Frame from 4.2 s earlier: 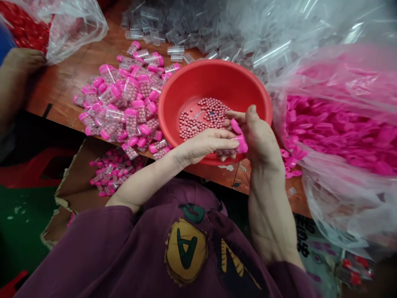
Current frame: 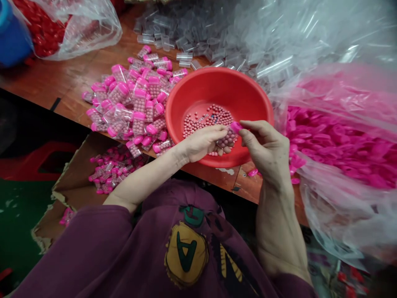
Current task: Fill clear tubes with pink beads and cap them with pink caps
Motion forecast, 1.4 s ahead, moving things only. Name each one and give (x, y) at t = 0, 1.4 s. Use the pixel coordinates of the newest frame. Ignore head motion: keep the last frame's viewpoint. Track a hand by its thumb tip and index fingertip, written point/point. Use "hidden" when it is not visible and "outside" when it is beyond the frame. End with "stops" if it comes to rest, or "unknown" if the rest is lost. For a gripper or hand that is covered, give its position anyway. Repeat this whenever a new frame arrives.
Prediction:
left hand: (233, 130)/(231, 136) (236, 133)/(239, 134)
right hand: (238, 130)/(237, 123) (237, 144)/(233, 133)

